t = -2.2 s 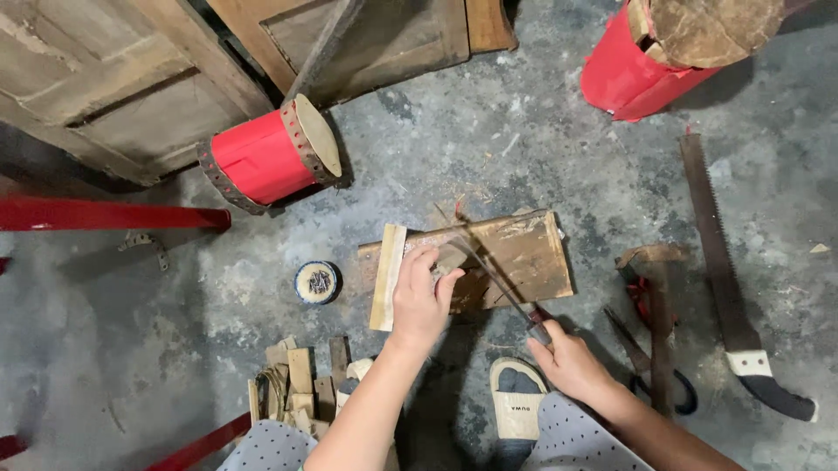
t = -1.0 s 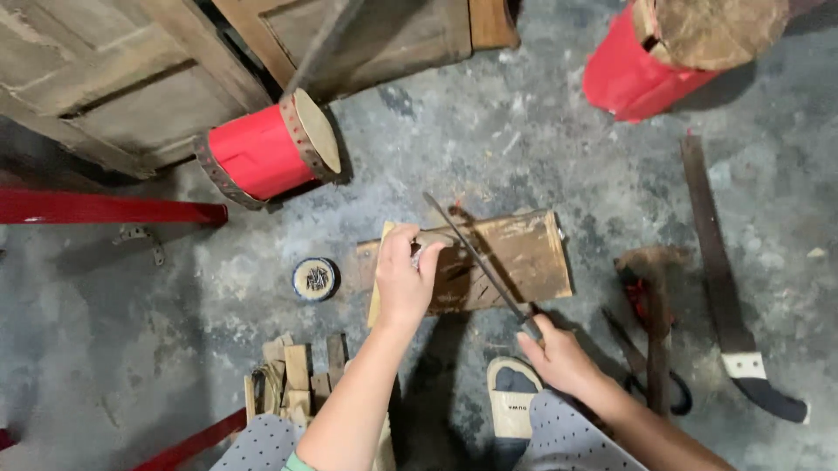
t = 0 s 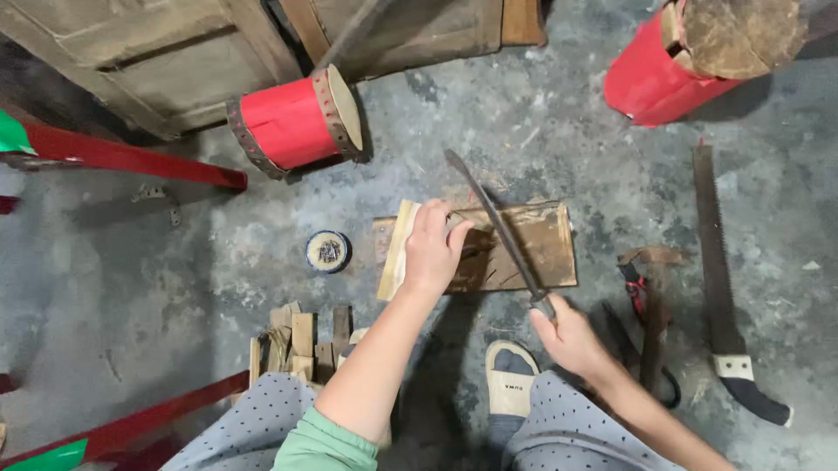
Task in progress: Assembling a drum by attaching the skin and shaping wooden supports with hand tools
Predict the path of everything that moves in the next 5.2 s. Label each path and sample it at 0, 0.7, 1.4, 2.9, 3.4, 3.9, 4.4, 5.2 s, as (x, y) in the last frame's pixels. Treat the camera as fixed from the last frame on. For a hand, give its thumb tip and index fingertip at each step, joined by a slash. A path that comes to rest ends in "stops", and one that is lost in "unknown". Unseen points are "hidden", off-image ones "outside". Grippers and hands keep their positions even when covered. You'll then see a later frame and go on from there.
curved billhook knife with wooden handle: (526, 275) (518, 277) (514, 282) (515, 287) (520, 284) (527, 285) (521, 292) (527, 280)
right hand: (530, 320)/(534, 312) (529, 322)/(537, 323) (525, 329)/(532, 320) (528, 325)/(531, 328) (531, 329)/(539, 334) (535, 328)/(543, 333) (530, 329)/(535, 332) (532, 331)/(542, 324)

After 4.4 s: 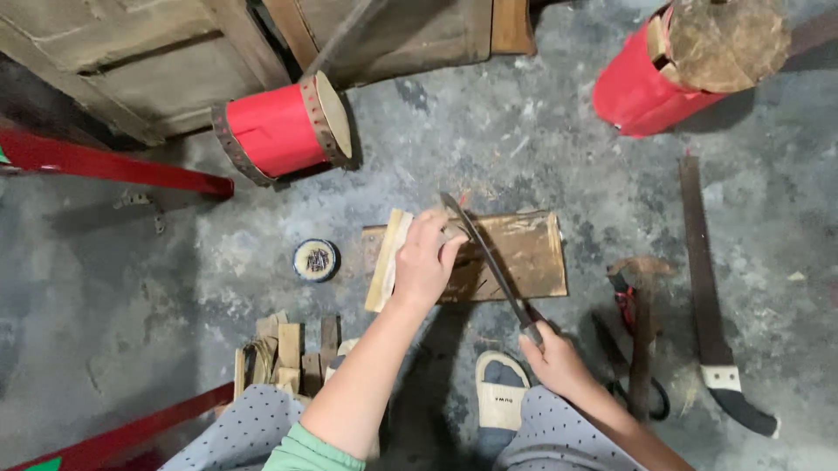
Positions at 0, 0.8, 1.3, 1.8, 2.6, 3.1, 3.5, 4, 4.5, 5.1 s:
curved billhook knife with wooden handle: (513, 298) (520, 286) (528, 289) (515, 296) (516, 291) (519, 288) (514, 288) (522, 282) (512, 291) (513, 290)
small flat brown wood piece: (453, 232) (454, 227) (457, 229) (455, 228) (458, 230) (466, 232) (472, 236) (460, 232) (471, 239) (469, 228)
left hand: (459, 234)/(444, 214) (466, 234)/(445, 216) (466, 235)/(445, 217) (467, 235)/(448, 215) (471, 239)/(450, 220) (480, 242)/(459, 219) (481, 242)/(460, 221) (471, 235)/(453, 215) (480, 245)/(463, 226) (457, 220)/(454, 223)
right hand: (523, 336)/(528, 339) (525, 338)/(535, 330) (530, 331)/(537, 334) (524, 333)/(529, 326) (526, 336)/(534, 335) (520, 330)/(529, 329) (520, 330)/(531, 330) (526, 322)/(537, 323) (516, 330)/(527, 328) (519, 326)/(525, 326)

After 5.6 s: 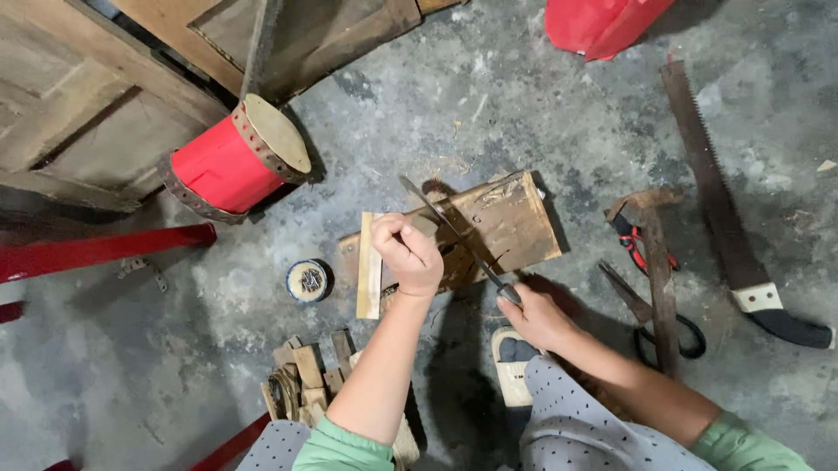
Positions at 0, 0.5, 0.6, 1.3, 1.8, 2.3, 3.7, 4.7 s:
curved billhook knife with wooden handle: (487, 268) (492, 254) (484, 263) (493, 268) (538, 254) (595, 227) (590, 243) (590, 243)
hand saw with black and white handle: (725, 229) (725, 229) (725, 229) (725, 229) (725, 229) (725, 229) (480, 254) (484, 288)
small flat brown wood piece: (423, 226) (421, 224) (421, 222) (418, 226) (423, 226) (419, 240) (411, 242) (429, 236)
left hand: (401, 226)/(401, 228) (401, 227)/(401, 227) (402, 227)/(403, 227) (400, 231)/(400, 231) (411, 235)/(403, 231) (413, 262)/(395, 241) (411, 265)/(387, 242) (420, 259)/(404, 235)
right hand: (500, 299)/(511, 301) (502, 295)/(514, 290) (500, 297)/(512, 290) (503, 302)/(514, 302) (545, 293)/(559, 291) (588, 258)/(612, 252) (567, 367)/(570, 326) (549, 388)/(549, 345)

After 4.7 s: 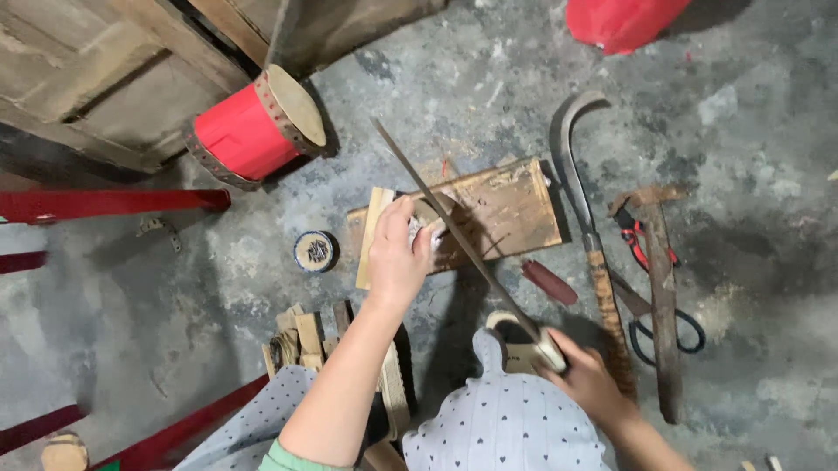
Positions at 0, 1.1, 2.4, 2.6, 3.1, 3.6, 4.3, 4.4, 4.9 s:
hand saw with black and white handle: (482, 267) (475, 248) (509, 212) (546, 196) (476, 233) (455, 253) (457, 224) (452, 211) (471, 228)
small flat brown wood piece: (433, 209) (426, 210) (455, 218) (430, 195) (427, 223) (442, 210) (434, 211) (435, 208) (440, 204)
left hand: (422, 230)/(409, 205) (427, 225)/(411, 204) (494, 288)/(488, 282) (403, 222)/(419, 232) (412, 208)/(404, 223) (398, 207)/(403, 222) (409, 206)/(411, 214) (414, 197)/(416, 209) (416, 192)/(417, 206)
right hand: (535, 368)/(540, 328) (511, 333)/(522, 310) (551, 333)/(555, 314) (556, 330)/(560, 287) (520, 345)/(530, 304) (506, 347)/(511, 305) (492, 323)/(505, 287) (484, 310)/(496, 277) (493, 320)/(506, 296)

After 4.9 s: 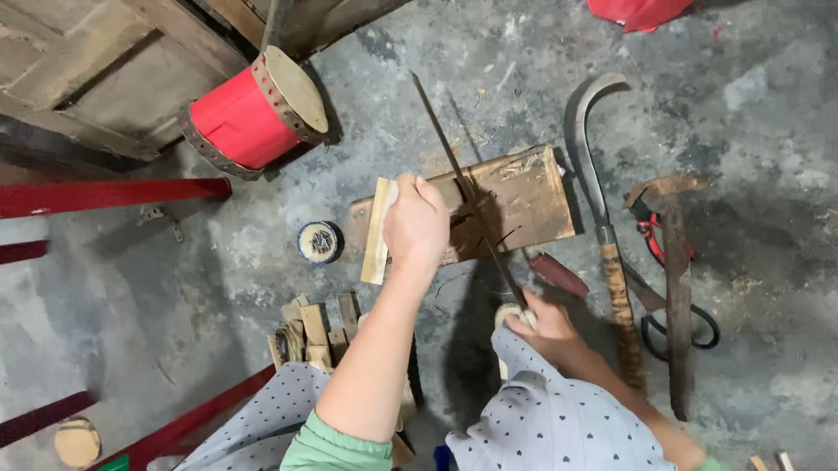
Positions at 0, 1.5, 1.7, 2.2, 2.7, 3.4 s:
hand saw with black and white handle: (481, 218) (495, 235) (481, 209) (489, 213) (501, 237) (485, 210)
left hand: (424, 183)/(425, 196) (416, 187)/(418, 194) (418, 192)/(422, 198) (409, 186)/(417, 193) (407, 187)/(410, 191) (409, 193)/(414, 196)
right hand: (502, 312)/(516, 287) (521, 321)/(532, 292) (514, 301)/(522, 270) (512, 309)/(521, 276) (513, 304)/(516, 266) (517, 305)/(516, 273)

